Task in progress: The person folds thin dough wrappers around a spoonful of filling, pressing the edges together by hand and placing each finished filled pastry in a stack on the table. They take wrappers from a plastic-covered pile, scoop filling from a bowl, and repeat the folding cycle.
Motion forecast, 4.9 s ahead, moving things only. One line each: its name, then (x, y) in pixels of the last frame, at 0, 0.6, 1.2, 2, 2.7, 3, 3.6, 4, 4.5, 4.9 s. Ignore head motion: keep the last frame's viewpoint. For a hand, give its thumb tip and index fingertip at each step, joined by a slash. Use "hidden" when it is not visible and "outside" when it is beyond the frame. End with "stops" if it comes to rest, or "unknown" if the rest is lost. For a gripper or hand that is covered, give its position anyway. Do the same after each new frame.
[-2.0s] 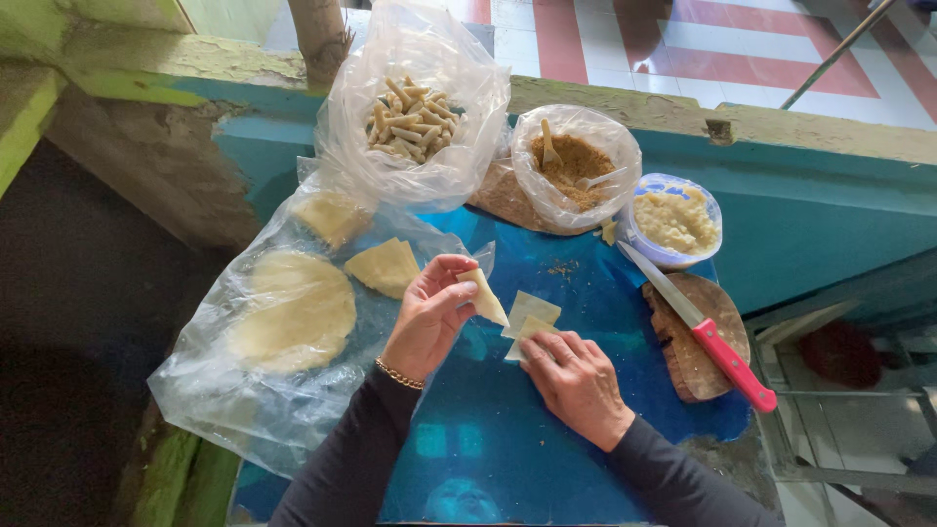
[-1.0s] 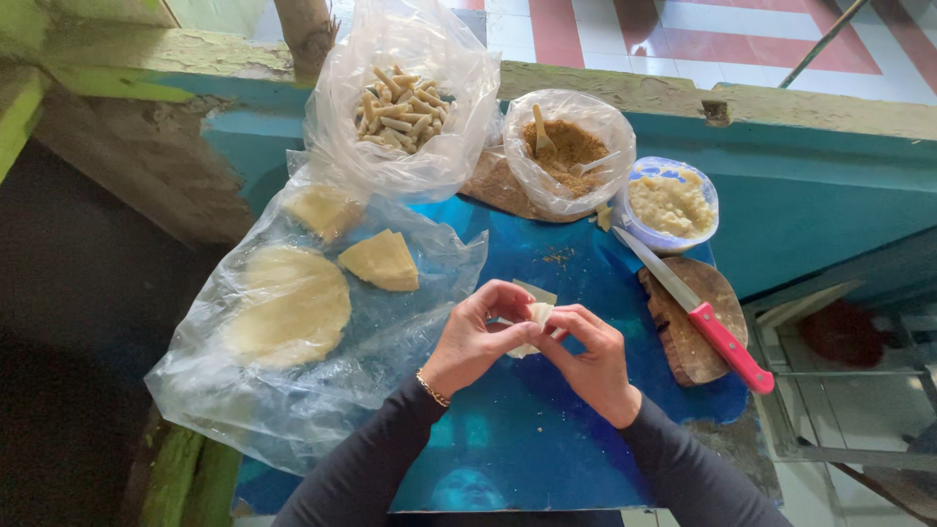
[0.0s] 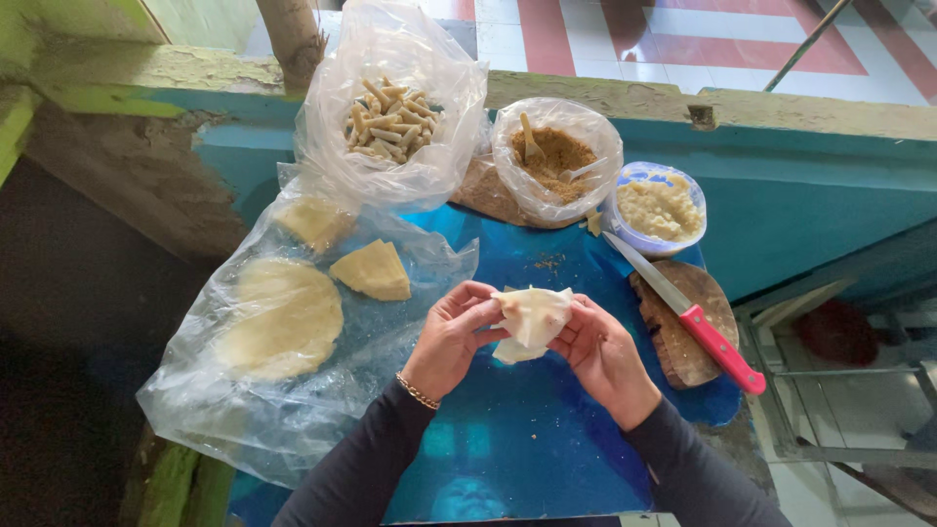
thin dough wrapper: (524, 315) (467, 275) (465, 277) (548, 358) (541, 390) stops
thin dough wrapper: (548, 315) (585, 319) (526, 362) (533, 368) stops
left hand: (493, 306)/(496, 300) (439, 268)/(443, 261) (441, 267)/(443, 260) (528, 340)/(532, 327) (526, 395)/(519, 389) (518, 394)/(510, 394) stops
right hand: (583, 303)/(561, 295) (605, 317)/(603, 313) (523, 389)/(524, 368) (564, 336)/(559, 328) (541, 369)/(544, 354) (598, 313)/(591, 300) (665, 249)/(658, 233) (668, 248)/(657, 236) (658, 251)/(659, 234) (657, 253)/(659, 236)

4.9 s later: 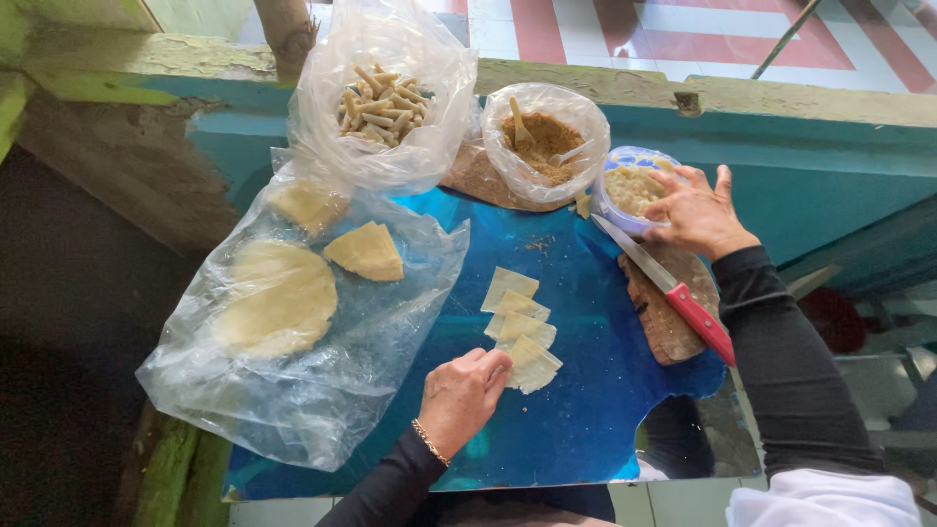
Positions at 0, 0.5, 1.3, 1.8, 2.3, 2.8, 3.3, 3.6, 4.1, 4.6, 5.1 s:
left hand: (506, 373)/(504, 369) (507, 373)/(505, 369) (509, 375)/(507, 370) (506, 378)/(512, 364) (505, 379)/(510, 365) (512, 353)/(514, 328) (495, 337)/(504, 314) (494, 341)/(504, 314) (495, 333)/(503, 309) stops
right hand: (647, 240)/(649, 223) (652, 240)/(650, 224) (574, 347)/(526, 340) (569, 325)/(538, 306) (556, 309)/(515, 294) (556, 299)/(509, 285) (550, 283)/(502, 263) (556, 268)/(509, 256) (575, 243)/(562, 229) (547, 291)/(503, 273) (621, 239)/(637, 206)

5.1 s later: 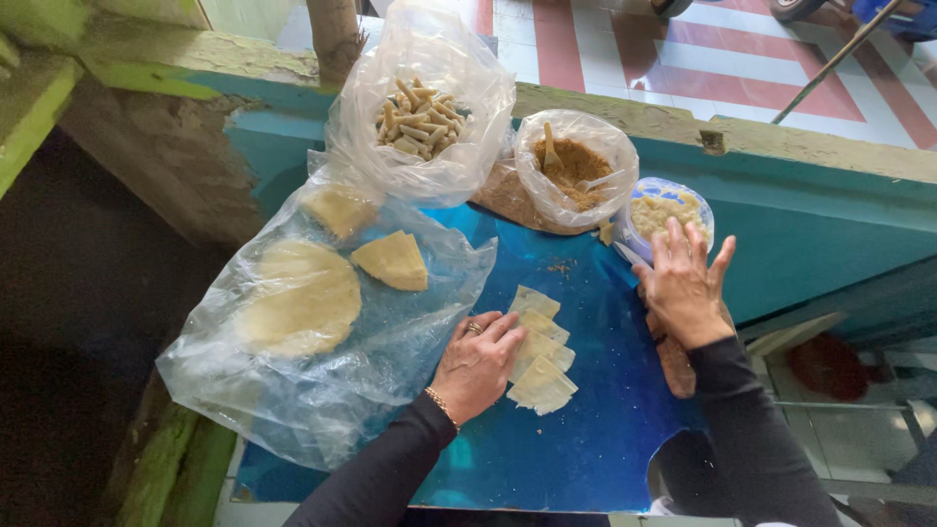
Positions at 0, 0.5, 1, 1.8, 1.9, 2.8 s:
small white plastic spoon: (596, 184) (588, 181) (589, 184) (564, 324) (554, 357) (551, 384)
left hand: (511, 352)/(520, 332) (510, 353)/(518, 332) (507, 358)/(512, 342) (510, 333)/(512, 320) (520, 344)/(518, 327) (524, 380)/(530, 345)
right hand: (638, 268)/(656, 236) (601, 174)/(590, 172) (596, 174)/(586, 171) (610, 327)/(588, 317) (592, 355)/(572, 345) (589, 397)/(572, 386)

